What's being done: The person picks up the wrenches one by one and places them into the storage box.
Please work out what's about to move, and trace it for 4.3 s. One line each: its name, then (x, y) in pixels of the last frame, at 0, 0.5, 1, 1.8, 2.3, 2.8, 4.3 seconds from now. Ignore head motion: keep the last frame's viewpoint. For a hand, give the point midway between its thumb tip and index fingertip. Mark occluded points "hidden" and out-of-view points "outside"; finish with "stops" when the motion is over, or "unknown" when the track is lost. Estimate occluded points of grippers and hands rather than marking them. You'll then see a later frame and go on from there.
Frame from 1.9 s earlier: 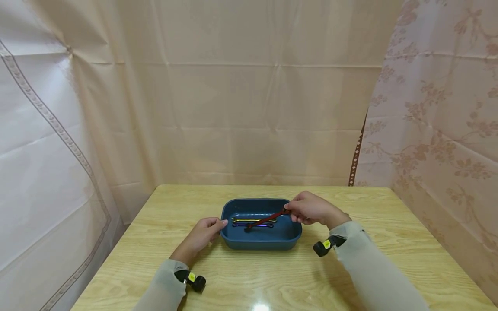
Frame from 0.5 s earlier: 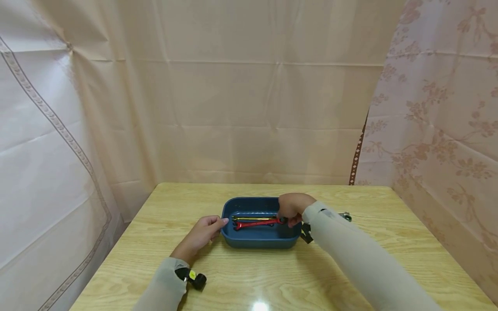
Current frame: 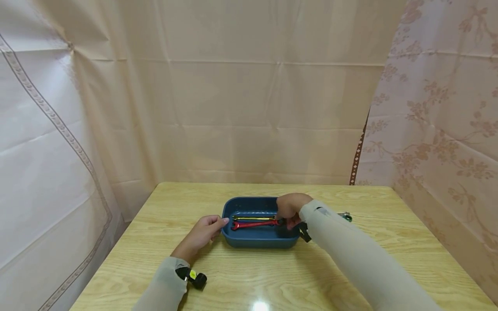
right hand: (279, 222) (277, 226) (277, 227) (279, 228) (277, 218) (279, 212) (310, 201)

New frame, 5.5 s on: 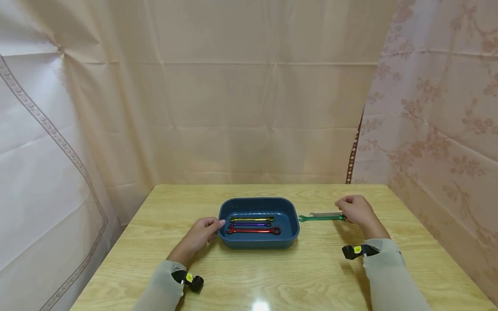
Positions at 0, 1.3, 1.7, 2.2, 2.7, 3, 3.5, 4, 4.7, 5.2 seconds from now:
right hand: (337, 203) (344, 212) (344, 215) (345, 219) (345, 220) (345, 222) stops

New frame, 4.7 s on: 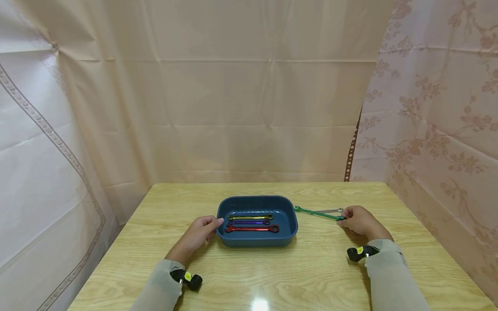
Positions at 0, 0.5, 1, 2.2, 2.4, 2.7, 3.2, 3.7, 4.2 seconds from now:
green wrench: (320, 214) (319, 214) (319, 214) (319, 205) (319, 204) (318, 202) (318, 198) (318, 195) (316, 193)
right hand: (342, 222) (340, 221) (340, 221) (339, 209) (339, 208) (339, 204) (338, 199) (339, 196) (337, 193)

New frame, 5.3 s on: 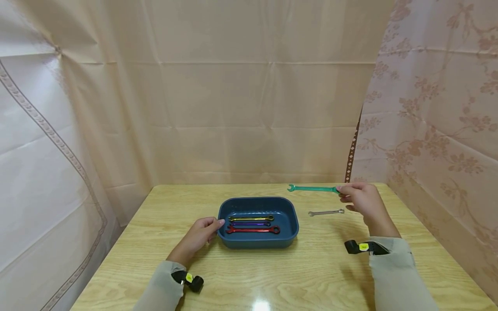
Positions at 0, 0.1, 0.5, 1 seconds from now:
green wrench: (314, 188) (314, 190) (310, 194) (303, 193)
right hand: (338, 186) (338, 187) (333, 188) (326, 191)

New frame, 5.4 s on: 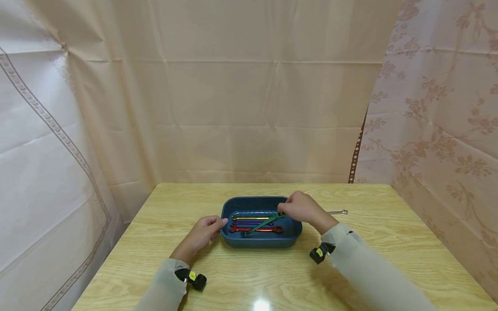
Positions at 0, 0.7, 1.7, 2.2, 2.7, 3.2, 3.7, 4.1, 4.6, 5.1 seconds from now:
green wrench: (263, 224) (258, 229) (256, 234) stops
right hand: (285, 213) (280, 220) (280, 230) (282, 229) (281, 226) (280, 226) (282, 222) (282, 219) (286, 214) (289, 214)

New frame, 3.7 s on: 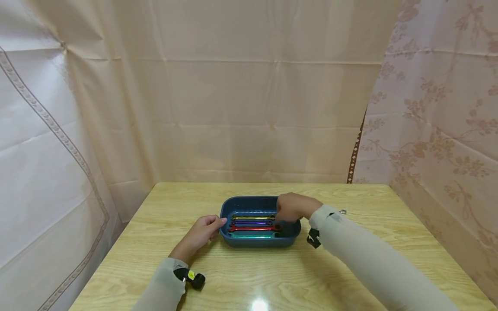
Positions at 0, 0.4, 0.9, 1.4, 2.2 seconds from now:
right hand: (281, 221) (281, 218) (285, 214) (289, 213) (296, 209)

